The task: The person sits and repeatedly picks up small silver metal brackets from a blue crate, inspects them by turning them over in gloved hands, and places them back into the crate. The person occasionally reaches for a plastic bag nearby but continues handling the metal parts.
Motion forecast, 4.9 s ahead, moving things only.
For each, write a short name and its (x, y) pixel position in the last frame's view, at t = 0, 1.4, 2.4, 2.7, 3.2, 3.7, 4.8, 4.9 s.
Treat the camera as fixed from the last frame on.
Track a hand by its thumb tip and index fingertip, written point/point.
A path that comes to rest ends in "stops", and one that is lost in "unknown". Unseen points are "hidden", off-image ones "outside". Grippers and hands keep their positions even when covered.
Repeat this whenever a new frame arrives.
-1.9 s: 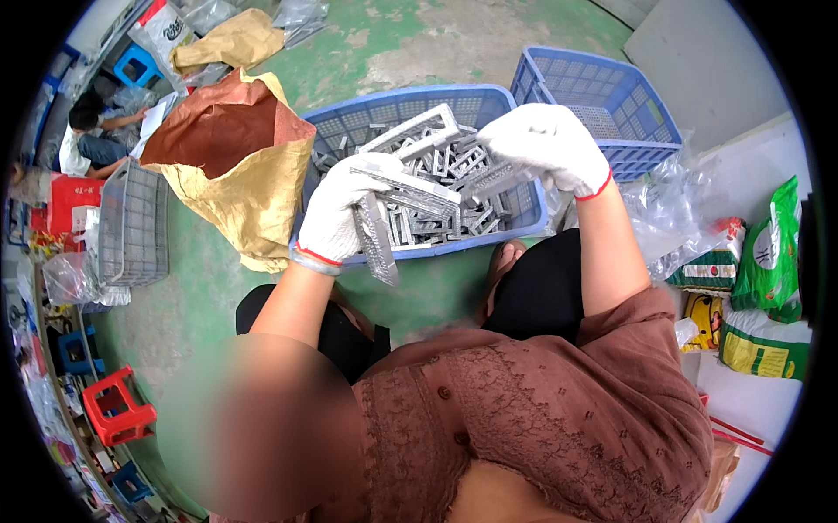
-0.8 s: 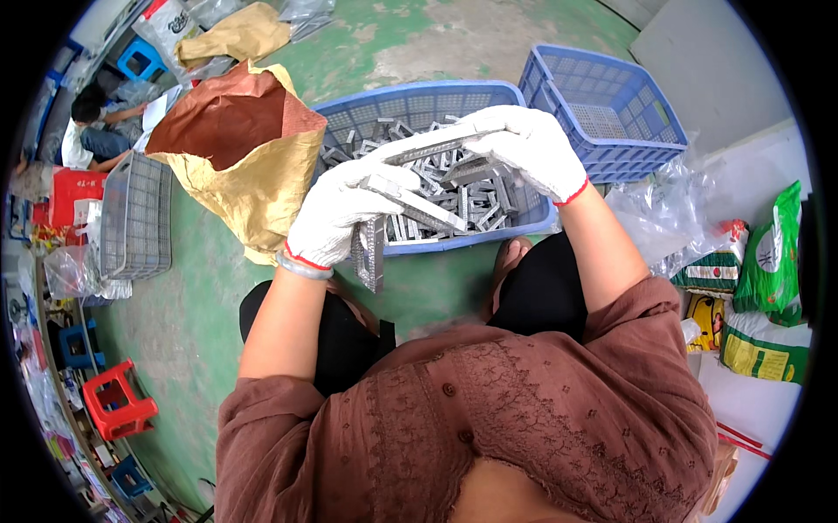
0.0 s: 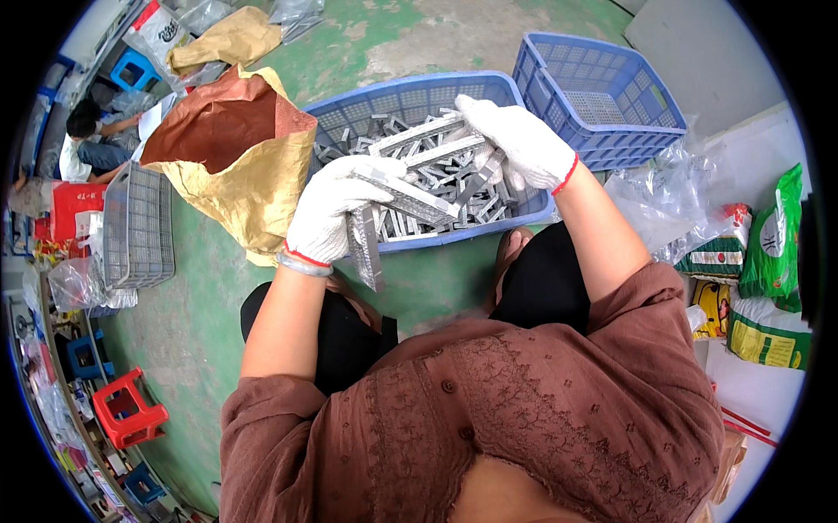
pair of silver metal brackets: (388, 217) (363, 231) (320, 219) (316, 223) (304, 227) (314, 224) (445, 188) (435, 174)
silver metal bracket: (479, 179) (374, 87) (305, 99) (307, 100) (299, 128) (292, 87) (572, 130) (598, 158)
left hand: (375, 188)/(389, 169) (348, 203)/(372, 187) (288, 199)/(305, 164) (292, 201)/(305, 167) (284, 217)/(295, 184) (279, 207)/(305, 171) (448, 96)/(470, 75) (442, 92)/(459, 76)
right hand: (455, 111)/(454, 138) (405, 87)/(399, 75) outside/(285, 39) outside/(296, 46) (323, 76)/(299, 26) (285, 51)/(258, 4) (591, 165)/(579, 154) (596, 176)/(590, 174)

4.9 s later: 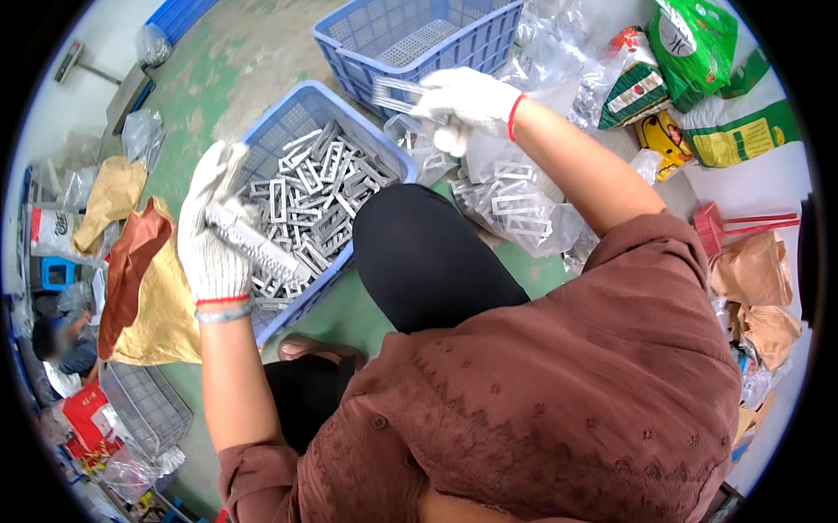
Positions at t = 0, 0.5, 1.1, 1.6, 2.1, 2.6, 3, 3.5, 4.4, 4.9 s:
pair of silver metal brackets: (254, 243) (269, 224) (331, 131) (498, 116) (524, 166) (535, 129) hidden hidden hidden hidden
translucent plastic bag: (504, 154) (504, 154) (504, 154) (504, 154) (504, 154) (517, 137) (515, 86) stops
left hand: (205, 183)/(219, 150) (225, 175)/(238, 155) (283, 82)/(297, 70) (423, 110)/(408, 104) (523, 151)/(489, 139) (485, 133)/(462, 142) (360, 139)/(345, 167) (250, 288)/(251, 295) (238, 317)/(247, 327) (244, 319)/(251, 324)
right hand: (413, 116)/(413, 117) (403, 139)/(402, 138) (365, 156)/(358, 141) (523, 121)/(518, 111) (556, 165)/(543, 154) (557, 144)/(557, 134) (487, 92)/(486, 64) (314, 213)/(300, 203) (267, 264)/(277, 236) (260, 265)/(272, 244)

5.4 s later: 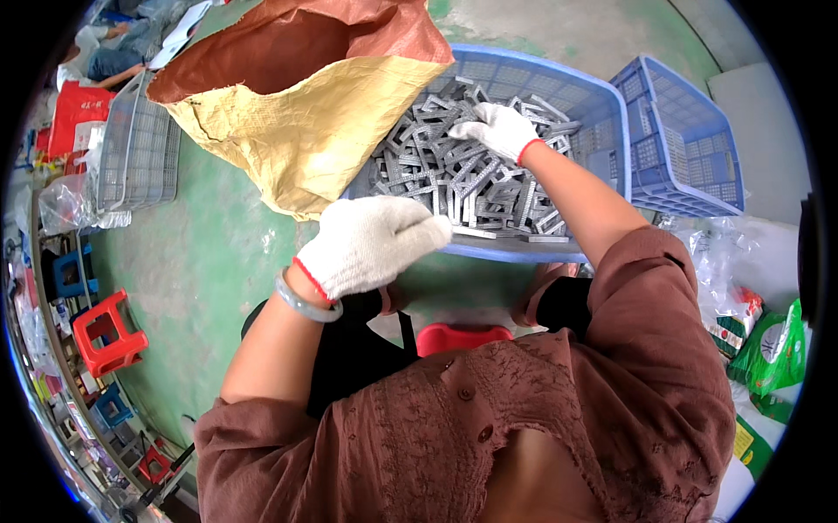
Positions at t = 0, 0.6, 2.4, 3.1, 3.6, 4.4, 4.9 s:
silver metal bracket: hidden (582, 198) (587, 160) (579, 168) (580, 185) (585, 209) (581, 212)
left hand: (444, 231)/(418, 238) (535, 162)/(547, 193) (545, 175)/(572, 151) (553, 190)/(577, 164) (575, 214)/(581, 157) (575, 222)/(588, 174) (566, 237)/(582, 183)
right hand: (452, 132)/(475, 126) (651, 125)/(629, 116) (620, 117)/(599, 138) (634, 121)/(607, 137) (636, 121)/(609, 128) (658, 125)/(630, 117) (653, 123)/(623, 120)

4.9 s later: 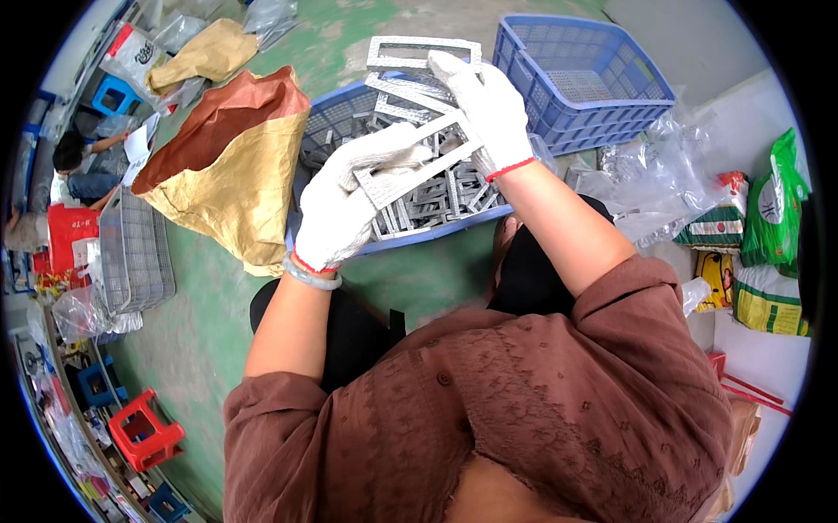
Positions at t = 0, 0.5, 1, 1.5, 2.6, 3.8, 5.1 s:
bunch of silver metal brackets: (419, 76) (412, 96) (411, 99) (403, 85) (403, 115) (394, 124) (413, 119)
silver metal bracket: hidden hidden hidden hidden (395, 95) (388, 120) (408, 109)
left hand: (394, 177)/(398, 136) (374, 151)/(397, 156) (352, 142)/(378, 132) (185, 100)/(186, 109) (372, 123)/(366, 87) (314, 123)/(334, 81) (374, 131)/(363, 101)
right hand: (441, 61)/(439, 76) (429, 75)/(424, 95) (434, 76)/(432, 92) (423, 63)/(418, 80) (434, 102)/(418, 84) (423, 113)/(415, 88) (476, 56)/(431, 65)

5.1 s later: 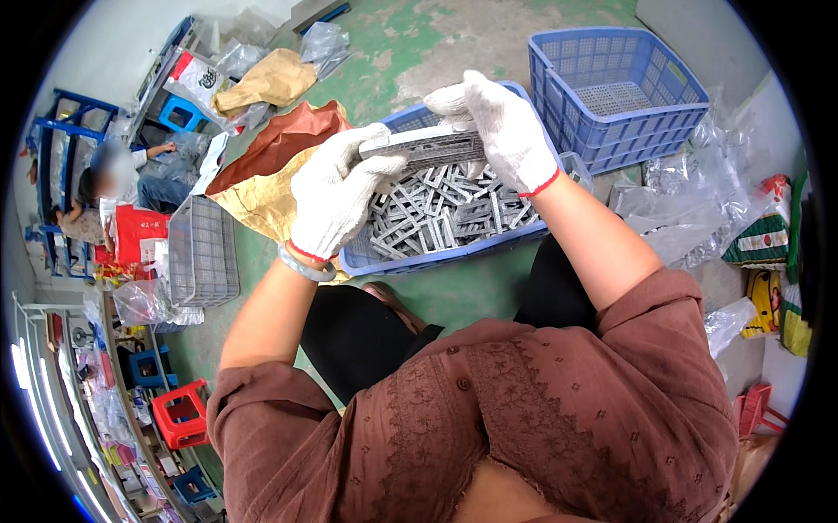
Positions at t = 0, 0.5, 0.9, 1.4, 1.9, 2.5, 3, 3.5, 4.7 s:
bunch of silver metal brackets: (422, 146) (426, 144) (433, 145) (436, 132) (445, 110) (438, 130) (438, 134) (435, 135) hidden
silver metal bracket: (416, 139) (426, 151) (432, 162) (410, 175) hidden hidden hidden hidden hidden
left hand: (390, 159)/(383, 133) (375, 166)/(371, 137) (388, 168)/(385, 143) (364, 164)/(356, 140) (283, 156)/(267, 154) (400, 144)/(404, 121) (404, 153)/(404, 133) (398, 145)/(407, 146) (340, 163)/(338, 167)
right hand: (461, 88)/(435, 98) (471, 67)/(438, 100) (470, 69)/(442, 84) (476, 67)/(457, 88) (464, 77)/(447, 94) (462, 81)/(441, 119) (463, 74)/(434, 120) (467, 72)/(434, 131) (465, 198)/(469, 183)

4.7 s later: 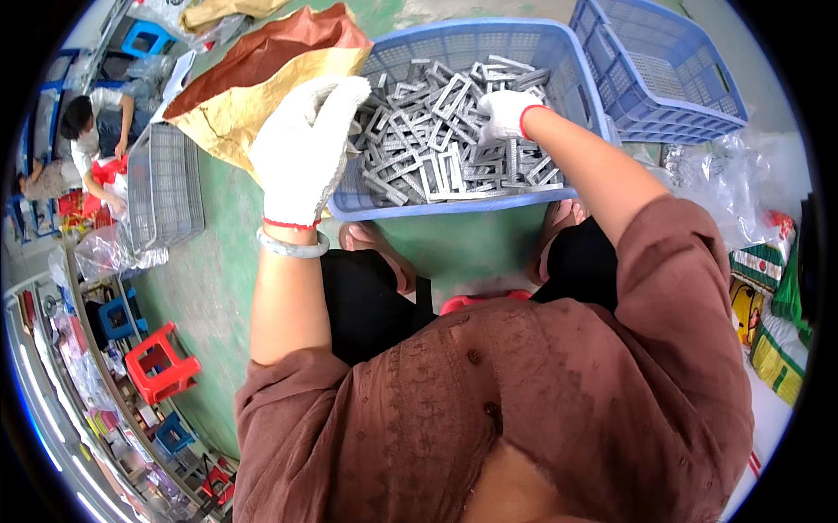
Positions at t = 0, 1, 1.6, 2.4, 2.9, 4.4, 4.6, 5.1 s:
bunch of silver metal brackets: hidden hidden hidden hidden (403, 183) (504, 134) (500, 130) (509, 124)
left hand: (356, 84)/(347, 89) (367, 129)/(359, 121) (351, 129)/(344, 121) (339, 127)/(334, 123) (329, 127)/(323, 120) (429, 104)/(428, 80) (425, 105)/(421, 81) (435, 116)/(426, 79)
right hand: (487, 141)/(490, 123) (441, 181)/(439, 158) (438, 181)/(437, 158) (398, 202)/(398, 194) (401, 174)/(405, 164) (522, 55)/(488, 62) (516, 53)/(485, 61) (530, 49)/(483, 67)

